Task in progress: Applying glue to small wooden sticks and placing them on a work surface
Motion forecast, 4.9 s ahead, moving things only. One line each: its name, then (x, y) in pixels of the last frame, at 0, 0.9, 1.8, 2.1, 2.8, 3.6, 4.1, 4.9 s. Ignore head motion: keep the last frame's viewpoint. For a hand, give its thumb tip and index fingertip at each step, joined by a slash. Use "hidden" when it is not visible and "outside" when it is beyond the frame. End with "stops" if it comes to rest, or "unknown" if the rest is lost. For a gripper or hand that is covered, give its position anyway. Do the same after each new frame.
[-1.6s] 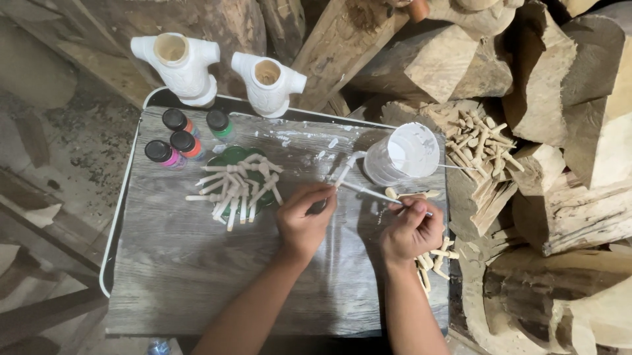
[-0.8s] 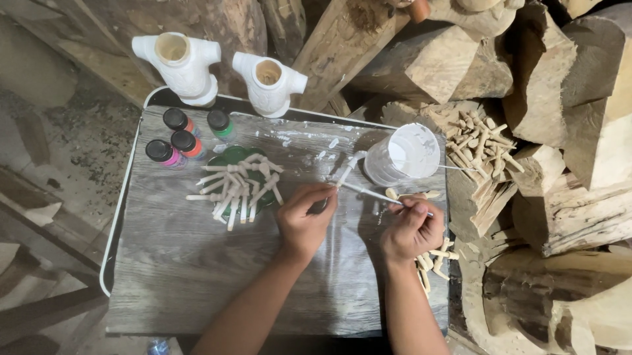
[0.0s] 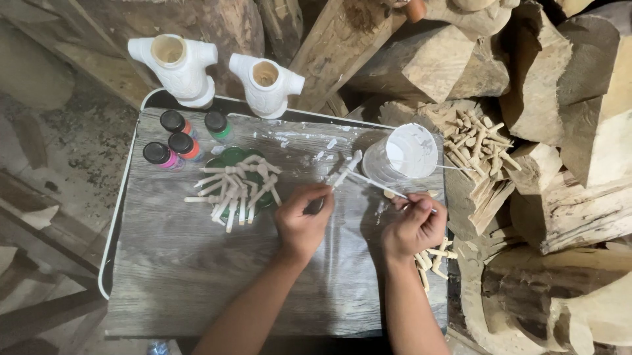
small bent wooden stick coated white: (346, 173) (346, 171) (344, 170) (345, 170) (344, 168) (338, 163) (335, 166) (349, 152)
thin paintbrush with blue handle: (389, 190) (390, 192) (388, 191) (431, 190) (423, 150) (452, 159) stops
left hand: (333, 190)/(332, 190) (330, 189)/(329, 188) (327, 192)/(326, 189) (327, 192)/(326, 190) (328, 193)/(325, 191) (326, 189)/(320, 185) (328, 186)/(320, 180) (327, 166)/(334, 166)
right hand: (431, 204)/(414, 204) (433, 205)/(415, 205) (444, 210)/(422, 203) (496, 225)/(470, 212) (425, 147)/(415, 150) (506, 165)/(481, 163) (500, 163)/(476, 163) (509, 167)/(483, 163)

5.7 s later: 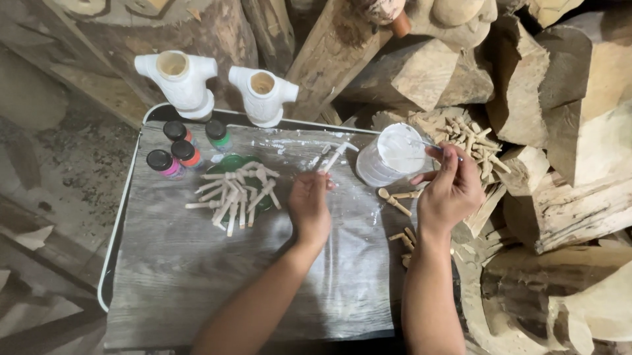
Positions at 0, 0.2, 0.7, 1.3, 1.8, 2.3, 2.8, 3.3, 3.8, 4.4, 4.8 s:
thin paintbrush with blue handle: (433, 145) (434, 146) (436, 145) (442, 153) (385, 162) (382, 163) (378, 165) (383, 164) (376, 167) (389, 163) (389, 164)
right hand: (457, 149)/(445, 147) (459, 150)/(449, 147) (461, 150)/(450, 147) (494, 162)/(474, 154) (421, 164)/(404, 162) (413, 167)/(395, 166) (412, 167)/(394, 168) (417, 168)/(400, 167) (408, 169)/(392, 169) (427, 170)/(410, 166) (422, 166)/(411, 166)

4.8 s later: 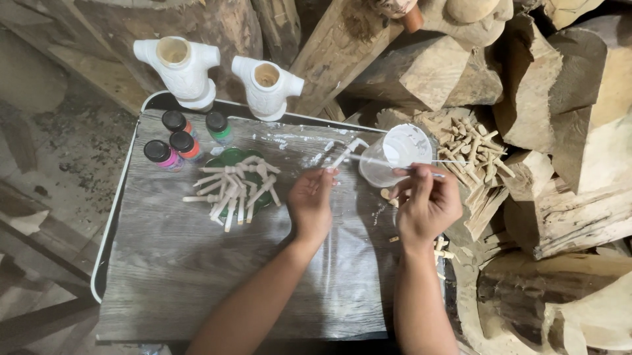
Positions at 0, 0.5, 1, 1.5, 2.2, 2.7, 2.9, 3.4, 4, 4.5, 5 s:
thin paintbrush with blue handle: (395, 166) (390, 164) (383, 171) (389, 167) (381, 172) (390, 171) (378, 173) (395, 172) (387, 176) (391, 171) (391, 170)
right hand: (429, 169)/(417, 169) (416, 167)/(407, 168) (417, 172)/(407, 173) (419, 169)/(407, 170) (413, 173)/(401, 174) (422, 176)/(408, 174) (406, 178)/(396, 179) (425, 183)/(413, 179) (405, 185)/(398, 184) (417, 181)/(406, 180) (418, 178)/(408, 176)

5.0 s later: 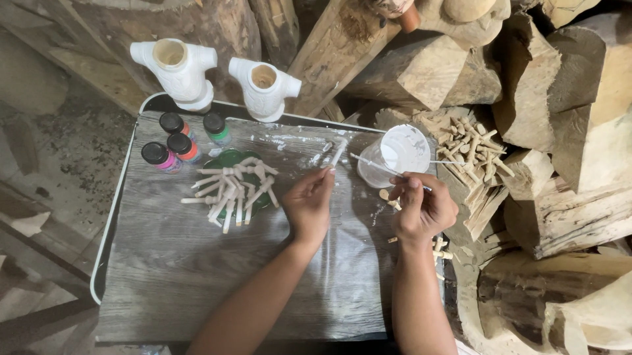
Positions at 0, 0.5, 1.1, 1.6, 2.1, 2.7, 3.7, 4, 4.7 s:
thin paintbrush with blue handle: (389, 171) (383, 167) (379, 173) (375, 170) (382, 166) (381, 166) stops
right hand: (416, 179)/(406, 177) (407, 172)/(397, 172) (405, 175)/(397, 176) (391, 173)/(384, 173) (405, 171)/(396, 171) (404, 172)/(394, 173) (401, 178)/(390, 178) (402, 175)/(389, 173) (399, 180)/(389, 179)

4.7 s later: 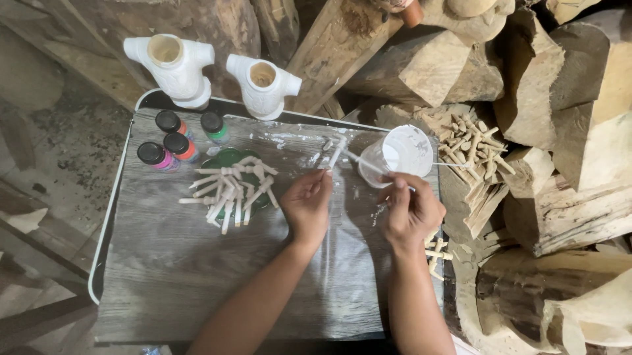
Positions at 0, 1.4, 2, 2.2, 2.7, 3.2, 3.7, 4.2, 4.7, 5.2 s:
thin paintbrush with blue handle: (380, 171) (372, 184) (382, 181) (382, 176) (382, 179) (393, 171) (383, 177) (385, 178) (401, 161) (395, 161)
right hand: (401, 181)/(390, 180) (398, 191)/(387, 193) (414, 189)/(400, 189) (416, 182)/(402, 183) (419, 184)/(405, 184) (428, 181)/(415, 179) (410, 189)/(396, 187) (415, 185)/(402, 185) (440, 182)/(427, 177) (431, 179)/(417, 176)

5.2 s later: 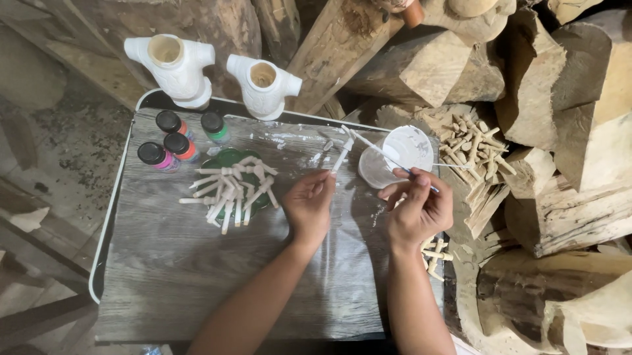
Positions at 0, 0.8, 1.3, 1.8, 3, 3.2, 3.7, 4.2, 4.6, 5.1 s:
thin paintbrush with blue handle: (394, 161) (393, 163) (392, 174) (390, 172) (390, 174) (390, 178) (411, 166) (409, 167) stops
left hand: (336, 177)/(329, 172) (334, 178)/(327, 172) (333, 176)/(326, 172) (333, 180)/(326, 173) (333, 178)/(327, 172) (332, 177)/(327, 171) (325, 175)/(322, 171) stops
right hand: (430, 180)/(417, 176) (428, 179)/(415, 176) (427, 184)/(414, 184) (425, 184)/(411, 182) (421, 187)/(407, 187) (422, 190)/(409, 189) (458, 183)/(442, 180) (458, 175)/(443, 174) stops

